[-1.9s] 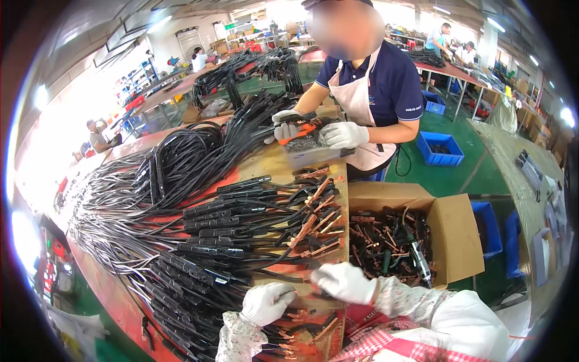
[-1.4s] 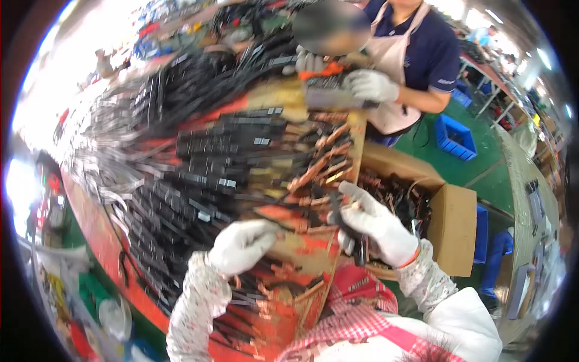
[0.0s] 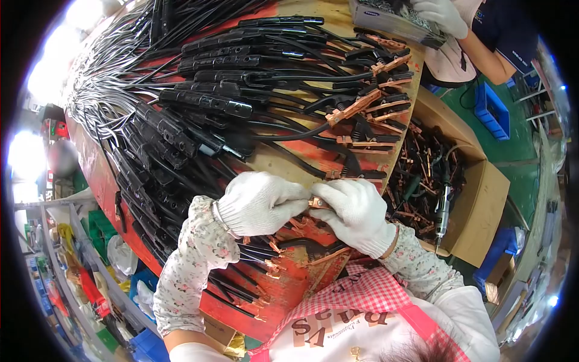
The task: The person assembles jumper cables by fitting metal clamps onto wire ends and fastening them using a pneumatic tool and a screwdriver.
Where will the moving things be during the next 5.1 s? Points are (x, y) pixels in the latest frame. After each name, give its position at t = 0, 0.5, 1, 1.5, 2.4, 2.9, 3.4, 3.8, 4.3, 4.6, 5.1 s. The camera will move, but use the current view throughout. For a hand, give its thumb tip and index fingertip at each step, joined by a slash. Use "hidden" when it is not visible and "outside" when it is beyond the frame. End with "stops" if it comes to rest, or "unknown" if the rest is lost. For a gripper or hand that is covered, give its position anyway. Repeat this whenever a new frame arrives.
silver pneumatic screwdriver: (443, 210) (443, 210) (443, 210) (443, 210) (446, 201) (447, 211) (439, 159) (400, 176) (329, 162) (311, 182) (294, 214)
copper clamp with black handles: (318, 202) (308, 195) (305, 194) (326, 198) (331, 196) (329, 193) (316, 192) (317, 192) (321, 193) stops
black cable: (237, 170) (230, 163) (226, 167) (232, 165) (234, 168) (230, 175) stops
left hand: (303, 207)/(306, 199) (290, 199)/(292, 191) (290, 203)/(287, 195) (299, 208)/(295, 192) (306, 204)/(306, 187) (310, 198)/(305, 190) (308, 202)/(298, 192) (305, 204)/(297, 191) stops
right hand: (314, 214)/(316, 190) (310, 205)/(310, 183) (303, 206)/(306, 187) (360, 198)/(372, 162) (434, 208)/(449, 203) (447, 195)/(438, 193) (392, 157)/(397, 114) (364, 193)/(360, 146) (352, 203)/(347, 136) (357, 226)/(360, 159) (329, 232)/(346, 183)

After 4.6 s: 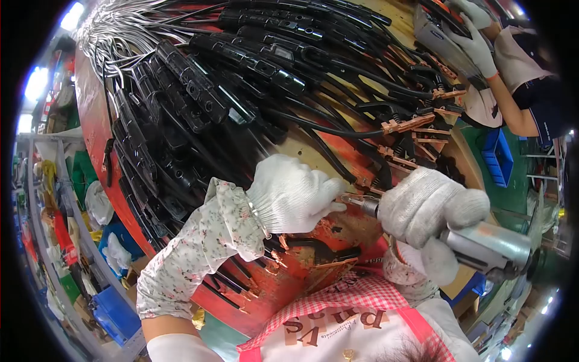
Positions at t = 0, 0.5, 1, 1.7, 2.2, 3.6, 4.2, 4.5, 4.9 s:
silver pneumatic screwdriver: (461, 237) (460, 257) (463, 255) (470, 263) (468, 225) (440, 237) stops
copper clamp with black handles: (351, 198) (350, 197) (347, 196) (343, 195) (353, 202) (365, 201) (385, 185) stops
black cable: (257, 152) (258, 153) (262, 151) (260, 151) (266, 161) (295, 139) (326, 157) stops
left hand: (327, 205)/(328, 191) (326, 205)/(328, 190) (334, 205)/(319, 193) (325, 202)/(330, 187) (332, 201)/(339, 191) (327, 202)/(334, 195) (339, 246)/(365, 221) (350, 259)/(364, 243) (405, 185)/(418, 153)
right hand: (426, 263)/(462, 206) (404, 266)/(440, 223) (399, 270)/(428, 226) (398, 264)/(434, 223) (464, 216)/(461, 208) (427, 221)/(434, 215) (430, 156)/(439, 152) (435, 147)/(434, 145) (441, 138)/(435, 135)

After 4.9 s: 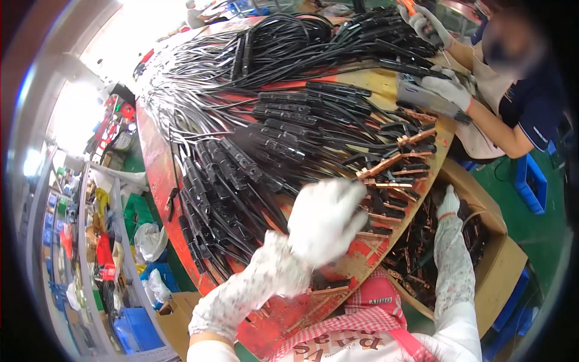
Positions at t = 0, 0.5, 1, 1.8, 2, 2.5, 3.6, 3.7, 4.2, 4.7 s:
copper clamp with black handles: hidden (452, 244) (437, 235) (348, 259) (325, 269) (365, 261) (328, 250) (327, 248) (326, 240) (325, 241)
left hand: (361, 217)/(362, 193) (356, 203)/(357, 194) (293, 234)/(296, 231) (315, 234)/(308, 229) (309, 234)/(314, 226) (316, 238)/(323, 233) (317, 244)/(318, 242) (317, 243)/(318, 242) (304, 237)/(309, 229) (302, 242)/(316, 234)
right hand: (451, 184)/(446, 182) (477, 226)/(465, 225) (464, 221)/(421, 217) (346, 248)/(348, 234) (319, 241)/(331, 233) (366, 253)/(360, 245) (330, 250)/(331, 233) (328, 249)/(331, 233) stops

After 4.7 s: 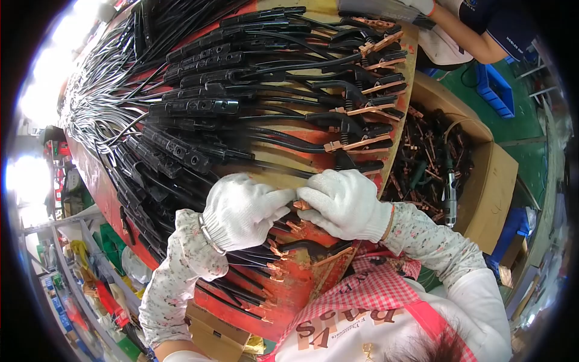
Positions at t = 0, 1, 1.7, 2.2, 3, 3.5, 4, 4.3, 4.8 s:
silver pneumatic screwdriver: (451, 197) (451, 197) (451, 197) (451, 197) (460, 197) (390, 195) (307, 225) (307, 236) (292, 254)
copper clamp with black handles: (303, 205) (305, 207) (302, 209) (328, 210) (332, 192) (321, 192) (323, 195) (328, 192) (332, 191)
black cable: (206, 184) (211, 183) (216, 187) (215, 187) (224, 190) (229, 187) (232, 187) (235, 180) (238, 178)
left hand: (276, 215)/(288, 199) (282, 215)/(287, 205) (288, 213)/(281, 209) (300, 229)/(301, 196) (310, 210)/(307, 192) (309, 206)/(293, 199) (309, 209)/(291, 202) (309, 208)/(299, 194) (307, 208)/(299, 196)
right hand: (306, 215)/(307, 197) (304, 218)/(307, 199) (304, 217)/(309, 201) (389, 186)/(401, 165) (475, 165)/(459, 156) (390, 162)/(395, 107) (348, 217)/(348, 156) (335, 213)/(350, 176) (324, 258)/(352, 194)

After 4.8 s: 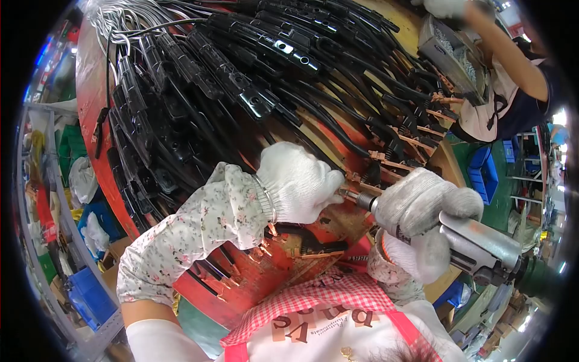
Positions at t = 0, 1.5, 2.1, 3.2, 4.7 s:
silver pneumatic screwdriver: (457, 237) hidden (419, 240) stops
copper clamp with black handles: (349, 194) (401, 166) (381, 185) stops
black cable: (262, 138) (302, 119) (313, 147) stops
black cable: hidden hidden hidden (237, 128) (258, 138)
left hand: (323, 199)/(321, 185) (382, 172)/(386, 139) (309, 288)/(319, 274) (289, 196)/(287, 181) (314, 209)/(318, 200)
right hand: (427, 251)/(441, 207) (417, 231)/(420, 228) (299, 210)/(308, 193) (314, 270)/(317, 255) (333, 209)/(326, 206)

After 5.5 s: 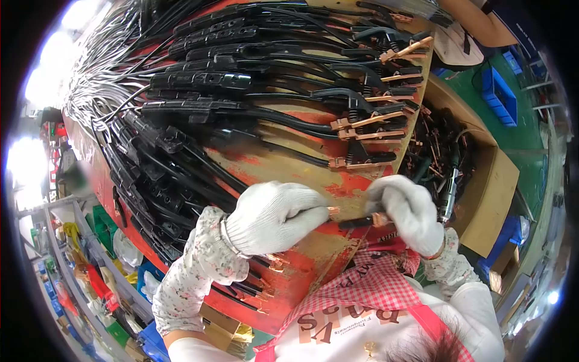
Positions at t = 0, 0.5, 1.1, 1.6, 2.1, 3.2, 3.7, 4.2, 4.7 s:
copper clamp with black handles: (371, 218) (338, 211) (329, 214) (326, 211) (321, 211) (330, 213) (350, 204) (353, 198) (358, 199)
black cable: (228, 178) (226, 180) (229, 190) (229, 186) (223, 179) (231, 175) (248, 176) (247, 176) (232, 187)
left hand: (317, 216)/(323, 207) (319, 216)/(322, 215) (317, 217)/(314, 219) (314, 220)/(310, 214) (307, 221)/(299, 212) (315, 223)/(318, 201) (329, 217)/(336, 193) (331, 209)/(333, 190) (338, 209)/(332, 195)
right hand: (384, 194)/(371, 196) (332, 225)/(332, 195) (333, 216)/(329, 200) (331, 217)/(328, 199) (326, 216)/(330, 201) (332, 223)/(337, 200) (424, 170)/(431, 161) (415, 175)/(423, 162) (423, 156)/(429, 157)

